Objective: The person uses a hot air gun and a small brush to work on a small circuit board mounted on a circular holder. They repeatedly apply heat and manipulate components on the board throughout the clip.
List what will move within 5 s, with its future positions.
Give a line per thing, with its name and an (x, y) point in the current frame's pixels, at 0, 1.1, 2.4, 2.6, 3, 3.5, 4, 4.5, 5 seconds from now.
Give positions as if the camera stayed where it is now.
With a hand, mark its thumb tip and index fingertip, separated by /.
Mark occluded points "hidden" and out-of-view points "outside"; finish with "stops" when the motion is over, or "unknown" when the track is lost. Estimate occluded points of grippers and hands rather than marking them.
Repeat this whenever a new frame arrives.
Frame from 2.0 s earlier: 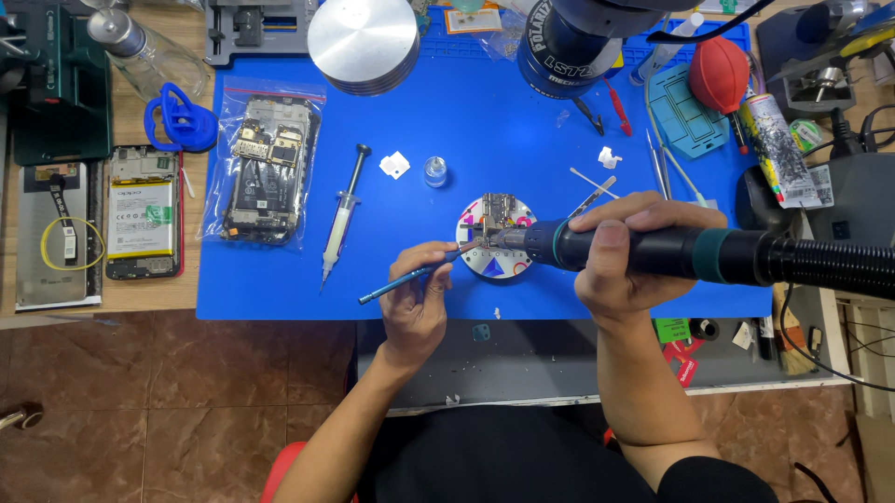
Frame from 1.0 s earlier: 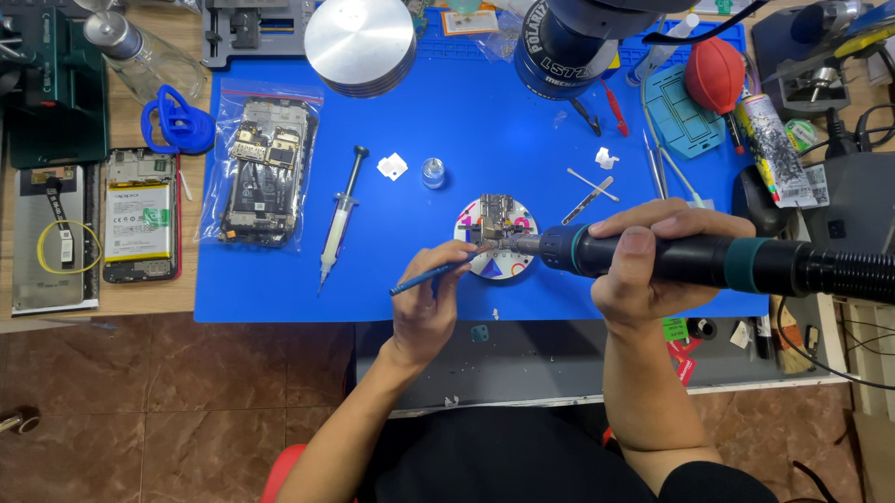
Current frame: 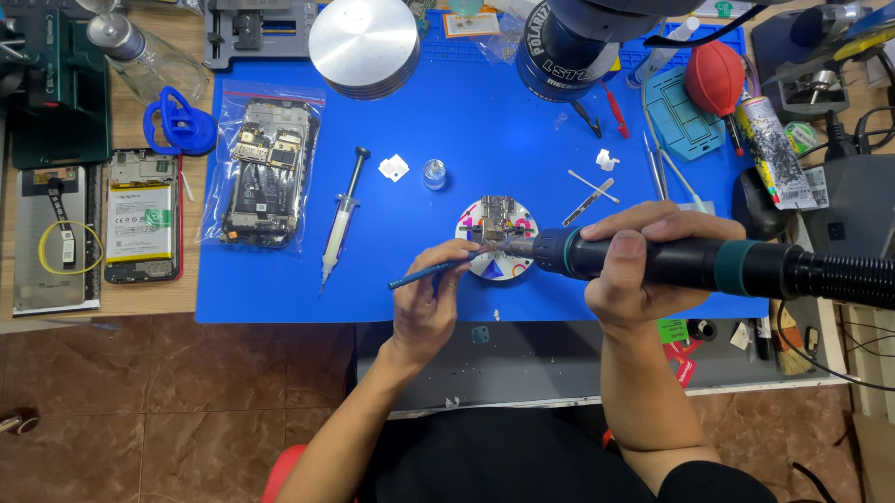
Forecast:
black and teal hot air gun: (670, 261) (671, 259) (649, 251) (648, 248) (649, 249) (652, 247) (653, 248) (647, 249) (642, 250)
thin blue-handled brush tool: (435, 270) (432, 266) (396, 257) (398, 257) (402, 262) (404, 267) (402, 269) (409, 280) (410, 278)
left hand: (462, 265)/(465, 253) (463, 264)/(461, 253) (420, 249)/(420, 245) (424, 251)/(424, 246) (427, 255)/(427, 251) (430, 258)/(427, 250) (429, 260)/(424, 250) (438, 266)/(437, 257) (437, 267)/(434, 256)
right hand: (629, 226)/(664, 227) (630, 224)/(666, 225) (606, 219)/(636, 226) (602, 221)/(630, 228) (608, 219)/(633, 226) (611, 219)/(636, 226) (613, 219)/(641, 226) (602, 221)/(632, 227) (603, 218)/(637, 216)

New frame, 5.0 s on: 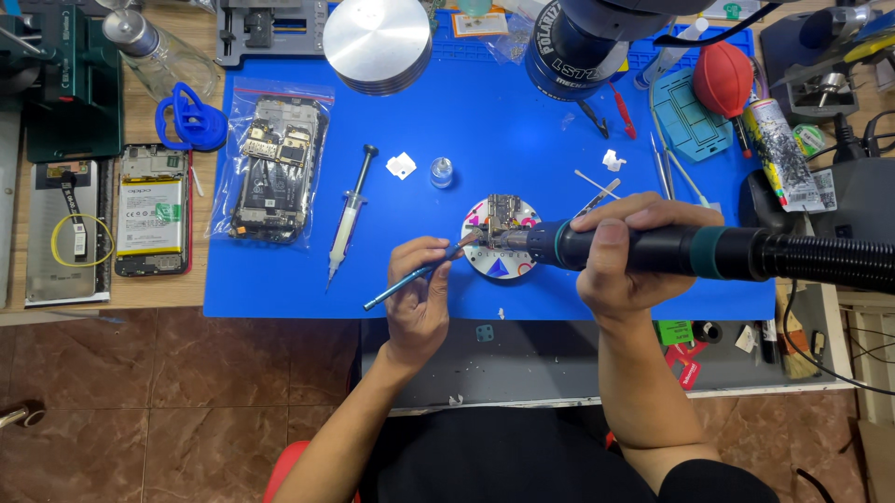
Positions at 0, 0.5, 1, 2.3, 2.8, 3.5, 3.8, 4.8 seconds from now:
black and teal hot air gun: (650, 249) (657, 250) (660, 249) (649, 248) (682, 247) (728, 280) (725, 280) (688, 249)
thin blue-handled brush tool: (417, 275) (419, 275) (419, 276) (420, 278) (428, 278) (443, 263) (440, 255) (435, 244)
left hand: (444, 264)/(441, 253) (448, 265)/(445, 254) (443, 263)/(444, 256) (447, 264)/(445, 257) (462, 268)/(458, 255) (478, 259)/(476, 249) (474, 255)/(476, 244) (468, 247)/(468, 235)
right hand: (611, 216)/(645, 214) (620, 214)/(653, 215) (623, 219)/(650, 227) (607, 218)/(635, 225) (646, 212)/(678, 214) (692, 242)/(724, 243) (687, 244)/(723, 245) (651, 213)/(682, 213)

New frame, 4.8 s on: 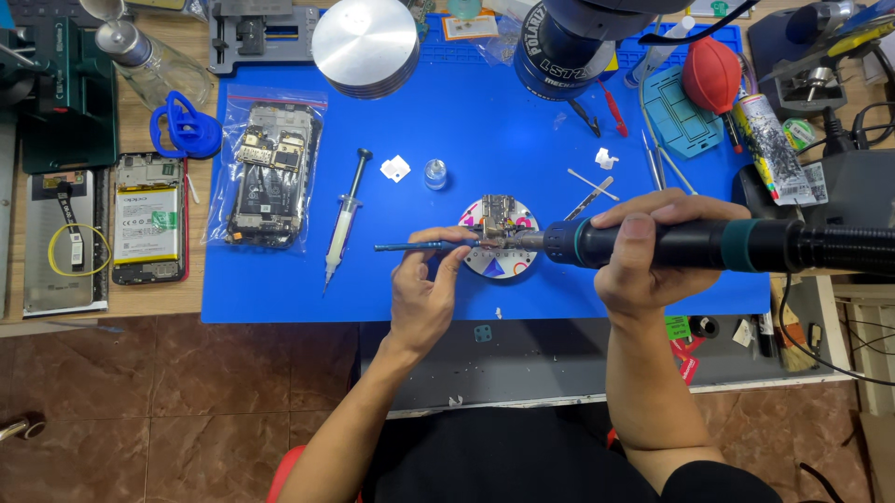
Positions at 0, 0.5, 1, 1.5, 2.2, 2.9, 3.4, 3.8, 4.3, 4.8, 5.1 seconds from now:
black and teal hot air gun: (677, 245) (690, 255) (690, 259) (680, 256) (684, 252) (674, 249) (663, 246) (673, 249) (674, 254) (658, 248) (679, 252)
thin blue-handled brush tool: (429, 246) (430, 249) (430, 250) (434, 250) (430, 251) (434, 251) (416, 256) (426, 252) (427, 254) (418, 260) (429, 258)
left hand: (463, 248)/(462, 236) (461, 252)/(457, 239) (463, 251)/(460, 239) (465, 252)/(464, 240) (463, 255)/(459, 240) (466, 254)/(464, 240) (449, 255)/(441, 243) (460, 253)/(452, 242) (461, 260)/(455, 247) (453, 258)/(443, 246) (463, 258)/(455, 244)
right hand: (640, 210)/(670, 209) (652, 220)/(685, 223) (651, 223)/(684, 226) (640, 221)/(673, 221) (644, 216)/(676, 218) (636, 213)/(669, 215) (625, 214)/(656, 212) (633, 214)/(667, 214) (633, 220)/(666, 221) (617, 215)/(652, 213) (639, 214)/(673, 216)

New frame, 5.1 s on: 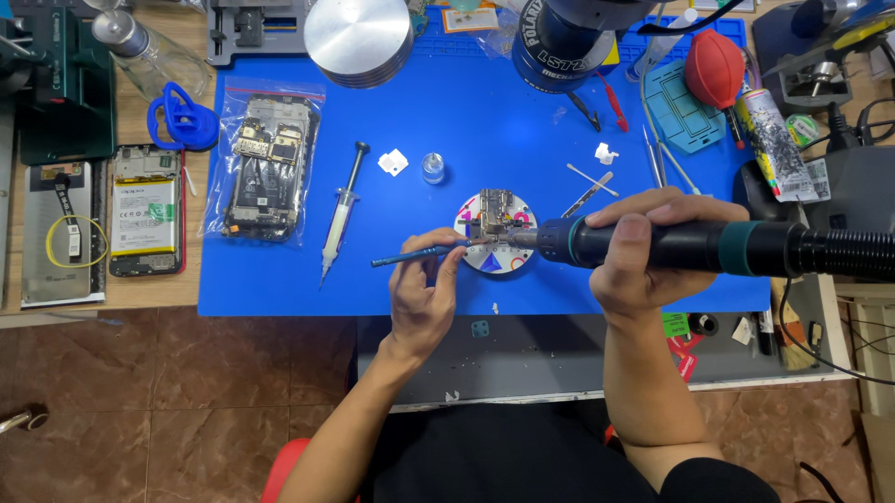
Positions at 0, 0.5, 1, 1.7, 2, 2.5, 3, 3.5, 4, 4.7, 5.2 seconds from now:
black and teal hot air gun: (674, 246) (668, 246) (677, 249) (681, 252) (681, 252) (667, 243) (675, 237) (693, 239) (676, 233) (653, 236) (698, 234)
thin blue-handled brush tool: (425, 253) (423, 255) (425, 253) (432, 253) (429, 252) (425, 249) (429, 249) (427, 245) (409, 249) (397, 246) (424, 250)
left hand: (459, 253)/(451, 239) (457, 253)/(450, 240) (459, 255)/(451, 241) (466, 256)/(463, 242) (463, 253)/(458, 239) (458, 251)/(450, 237) (462, 254)/(459, 239) (459, 250)/(455, 237) (443, 248)/(435, 237) (429, 240)/(423, 234) (457, 252)/(452, 238)
right hand: (634, 207)/(668, 210) (628, 213)/(661, 214) (637, 212)/(671, 216) (640, 215)/(674, 219) (639, 215)/(673, 219) (628, 210)/(661, 209) (638, 202)/(669, 201) (654, 205)/(684, 206) (639, 201)/(667, 199) (611, 208)/(635, 213) (662, 199)/(690, 202)

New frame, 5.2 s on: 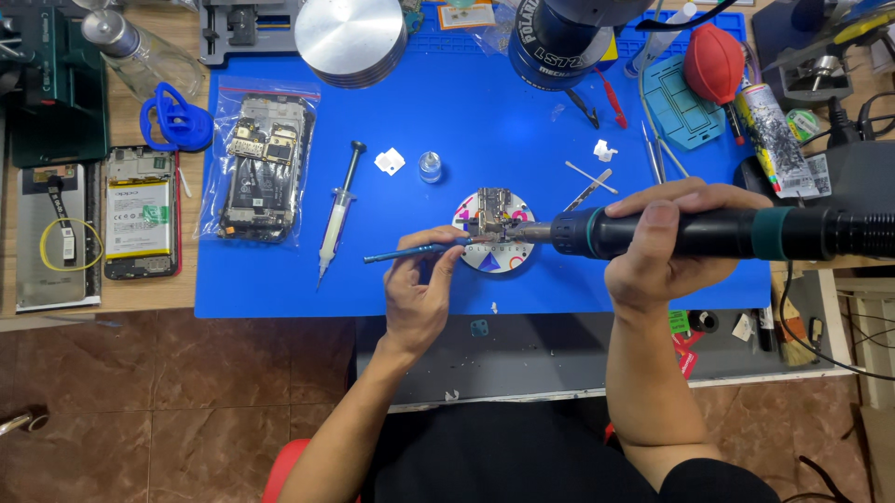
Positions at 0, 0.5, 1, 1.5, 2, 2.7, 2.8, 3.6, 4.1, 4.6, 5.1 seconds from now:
black and teal hot air gun: (701, 233) (688, 242) (688, 243) (683, 243) (683, 242) (688, 243) (687, 242) (687, 244) (690, 244) (658, 238) (695, 244)
thin blue-handled brush tool: (422, 250) (429, 247) (424, 243) (426, 244) (422, 247) (423, 242) (431, 239) (422, 241) (410, 241) (397, 245) (424, 246)
left hand: (456, 251)/(450, 237) (462, 249)/(457, 237) (459, 248)/(453, 235) (460, 247)/(455, 233) (454, 251)/(446, 237) (457, 246)/(451, 233) (464, 243)/(464, 232) (454, 245)/(450, 231) (445, 244)/(439, 231) (431, 241)/(422, 234) (456, 250)/(448, 234)
right hand: (663, 198)/(692, 201) (649, 206)/(679, 207) (648, 209)/(677, 209) (644, 207)/(674, 207) (643, 209)/(673, 208) (648, 208)/(680, 209) (649, 207)/(678, 208) (648, 210)/(676, 210) (652, 209)/(681, 209) (613, 208)/(640, 215) (656, 208)/(688, 210)

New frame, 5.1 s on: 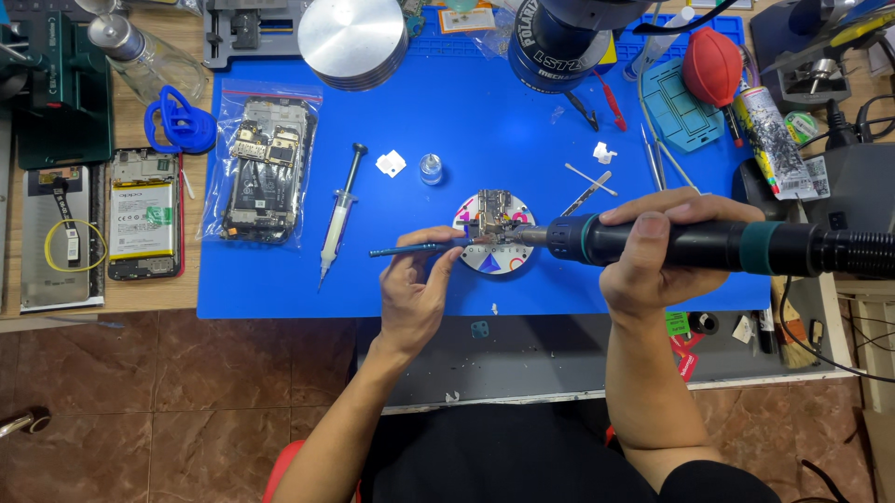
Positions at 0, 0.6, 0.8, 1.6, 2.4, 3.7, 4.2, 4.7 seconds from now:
thin blue-handled brush tool: (424, 247) (421, 239) (426, 236) (425, 235) (422, 238) (451, 230) stops
left hand: (456, 252)/(448, 235) (453, 244)/(445, 231) (461, 243)/(452, 229) (462, 240)/(452, 228) (459, 242)/(449, 230) (466, 236)/(475, 227) stops
right hand: (654, 209)/(685, 211) (649, 208)/(681, 211) (648, 208)/(679, 210) (643, 206)/(674, 208) stops

